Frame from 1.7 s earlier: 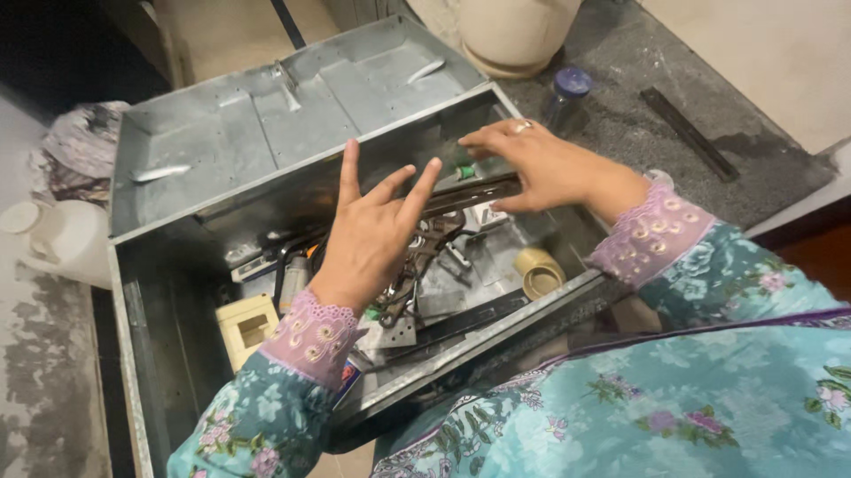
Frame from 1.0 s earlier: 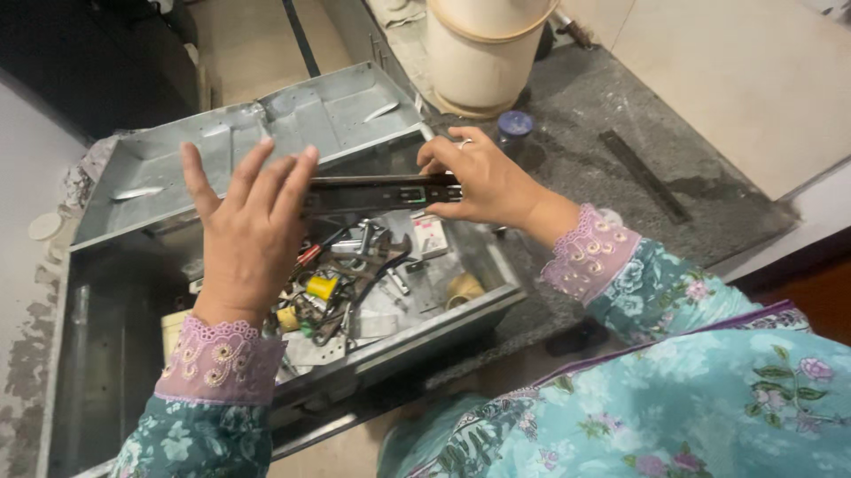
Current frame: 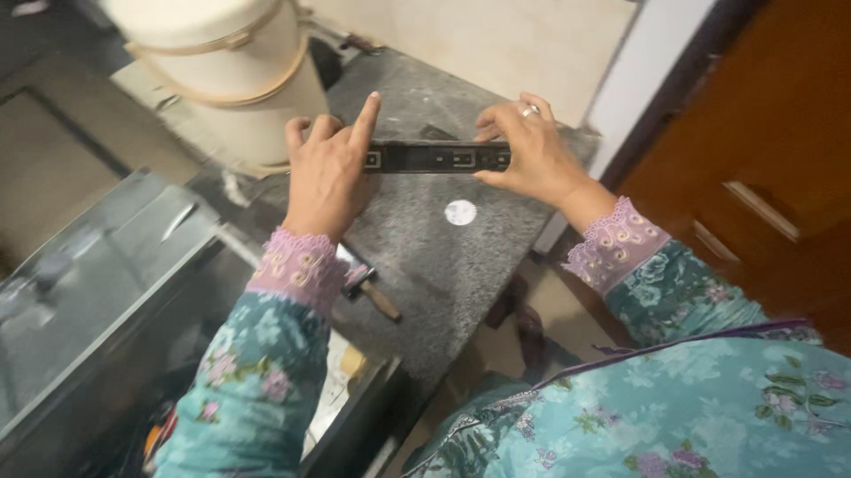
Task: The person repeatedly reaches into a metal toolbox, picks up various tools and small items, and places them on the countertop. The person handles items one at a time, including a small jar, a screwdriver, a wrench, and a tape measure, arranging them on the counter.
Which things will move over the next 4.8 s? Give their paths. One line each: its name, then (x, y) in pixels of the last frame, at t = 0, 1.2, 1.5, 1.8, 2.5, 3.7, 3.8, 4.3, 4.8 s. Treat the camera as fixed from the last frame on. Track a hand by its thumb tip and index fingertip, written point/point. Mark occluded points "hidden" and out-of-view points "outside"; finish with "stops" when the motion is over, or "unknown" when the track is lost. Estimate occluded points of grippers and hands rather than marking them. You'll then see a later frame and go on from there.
black metal drawer slide: (419, 157) (480, 138) (472, 146) (478, 154) stops
left hand: (362, 168)/(372, 96) (458, 103)/(470, 80) (450, 113)/(462, 91) (452, 104)/(460, 82) (399, 124)/(379, 68) (150, 396)/(69, 362) (149, 398)/(67, 366) (105, 427)/(30, 391) (56, 460)/outside
right hand: (477, 177)/(481, 126) (505, 138)/(511, 107) (491, 147)/(499, 116) (495, 142)/(505, 101) (413, 135)/(408, 75) (174, 370)/(121, 317) (175, 375)/(115, 325) (187, 416)/(135, 377) (240, 432)/(203, 392)

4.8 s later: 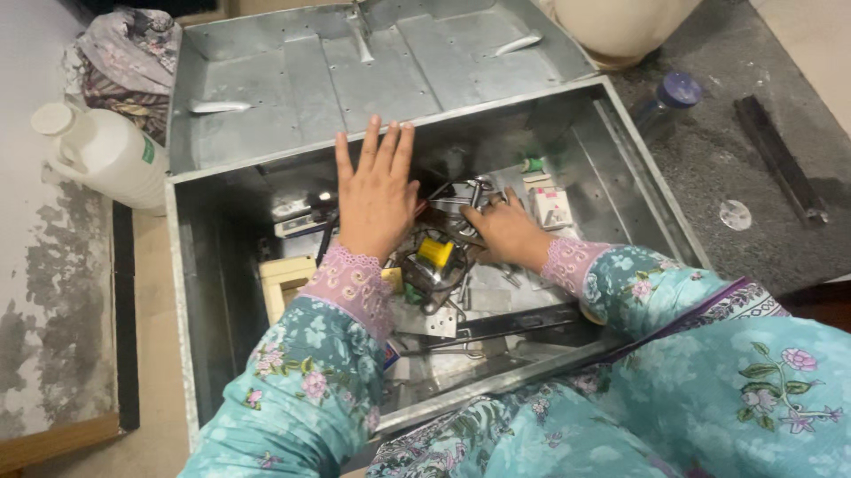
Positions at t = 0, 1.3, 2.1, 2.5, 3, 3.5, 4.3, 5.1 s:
rusty pliers: hidden (542, 162) (763, 149) (802, 168) (809, 162) (785, 162) (759, 179) (746, 172)
left hand: (414, 186)/(407, 122) (525, 175)/(570, 89) (798, 139)/outside (838, 148)/outside (845, 133)/outside (814, 141)/outside (793, 149)/(834, 127) (834, 120)/outside
right hand: (477, 258)/(466, 208) (581, 192)/(588, 120) (818, 194)/outside outside outside (837, 172)/outside (806, 174)/(839, 141) (830, 135)/outside

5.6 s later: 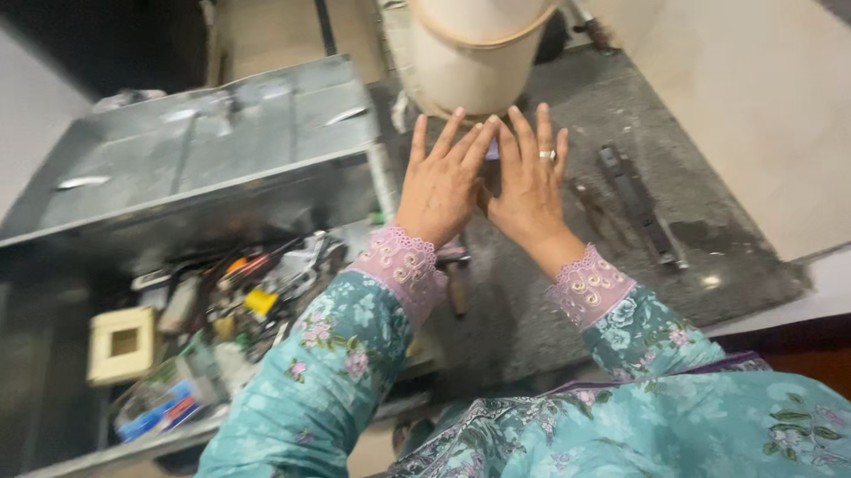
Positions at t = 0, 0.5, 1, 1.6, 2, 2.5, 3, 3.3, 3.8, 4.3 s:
red and black screwdriver: (250, 268) (250, 268) (250, 268) (250, 268) (250, 268) (243, 276) (231, 267) (246, 246) (341, 215) (478, 212)
left hand: (476, 181)/(492, 118) (275, 231)/(268, 164) (222, 252)/(193, 191) (148, 273)/(109, 219) (153, 279)/(123, 232) (151, 288)/(123, 237) (175, 291)/(128, 228) (180, 273)/(124, 208) (282, 245)/(241, 174) (430, 241)/(434, 163)
right hand: (478, 185)/(497, 120) (321, 219)/(326, 151) (240, 254)/(211, 186) (193, 281)/(155, 241) (216, 280)/(194, 265) (220, 281)/(216, 272) (191, 272)/(171, 252) (201, 259)/(179, 236) (321, 231)/(297, 206) (482, 229)/(472, 203)

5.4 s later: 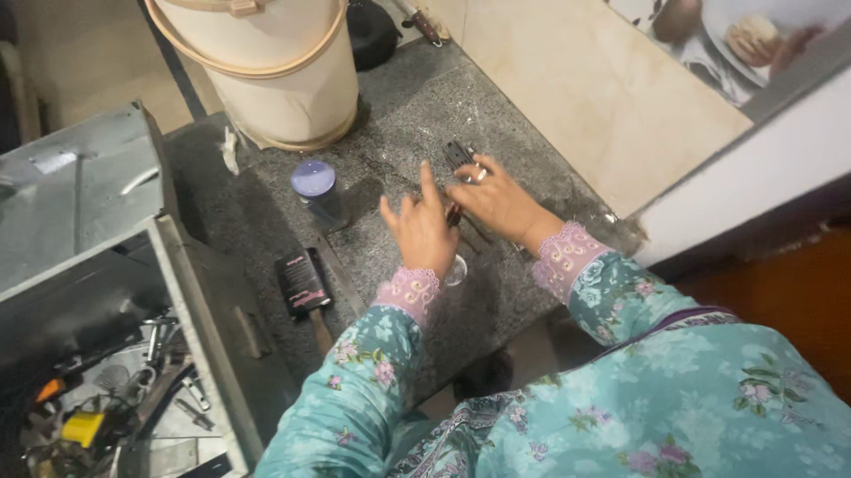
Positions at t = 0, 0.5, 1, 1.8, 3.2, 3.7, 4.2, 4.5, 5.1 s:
red and black screwdriver: (453, 210) (470, 195) (479, 195) hidden (464, 207) stops
rusty adjustable wrench: (136, 396) (136, 396) (136, 396) (136, 396) (136, 396) (136, 396) (136, 396) (106, 436) (70, 442)
left hand: (451, 224)/(419, 161) (477, 231)/(439, 186) (500, 231)/(457, 190) (388, 229)/(353, 170) (1, 404)/outside outside outside outside outside
right hand: (464, 206)/(452, 194) (477, 204)/(462, 198) (489, 205)/(474, 195) (421, 214)/(404, 174) (87, 363)/outside (99, 397)/(13, 372) (155, 403)/(97, 390) (138, 396)/(111, 392) (131, 408)/(71, 392)

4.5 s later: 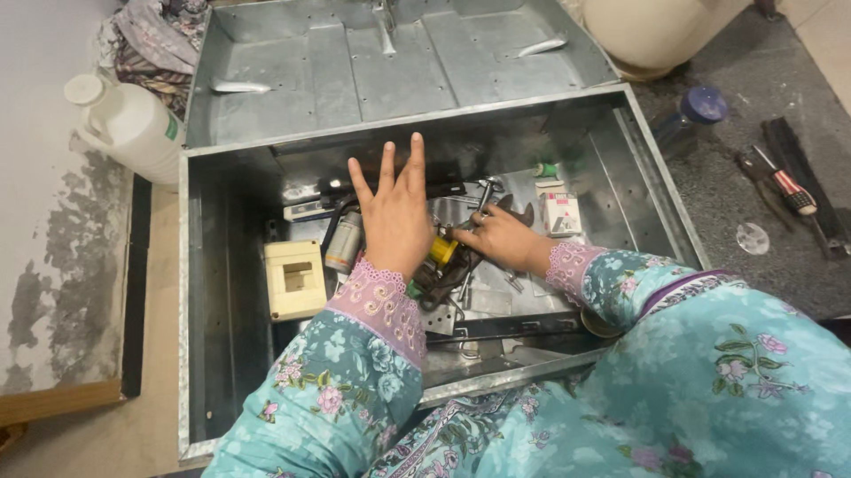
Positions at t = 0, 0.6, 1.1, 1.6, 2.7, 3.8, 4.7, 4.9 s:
rusty adjustable wrench: (459, 266) (454, 256) (493, 191) (592, 150) outside (842, 188) (795, 175) (777, 174)
left hand: (412, 201)/(412, 132) (414, 198)/(406, 127) (506, 196)/(461, 103) (616, 190)/(634, 48) outside outside (816, 228)/(848, 214) (804, 224)/(820, 215)
right hand: (479, 243)/(456, 231) (489, 249)/(456, 216) (504, 217)/(498, 159) (566, 195)/(582, 125) outside outside/(842, 164) (828, 188)/(827, 158) (810, 182)/(810, 150)

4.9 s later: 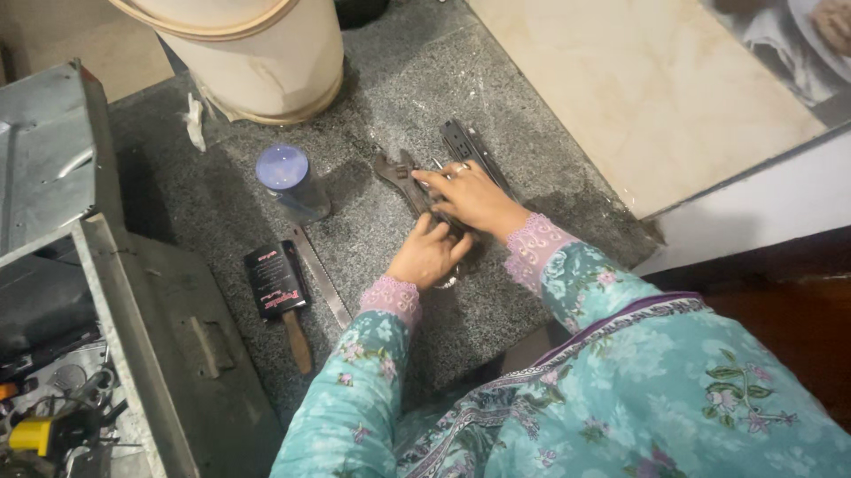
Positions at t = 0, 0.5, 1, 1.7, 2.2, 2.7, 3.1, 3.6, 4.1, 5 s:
rusty adjustable wrench: (418, 199) (415, 198) (387, 221) stops
chrome tap fitting: (52, 355) (52, 355) (52, 355) (52, 355) (52, 355) (52, 355) (52, 355) (52, 355) (64, 335) outside
left hand: (451, 252)/(467, 236) (445, 246)/(457, 233) (380, 254)/(350, 191) (55, 387)/outside outside outside outside outside outside outside
right hand: (436, 207)/(417, 174) (434, 202)/(412, 173) (410, 239)/(373, 187) (149, 339)/(39, 270) outside outside outside (31, 361)/(3, 351) (76, 361)/(69, 355) outside

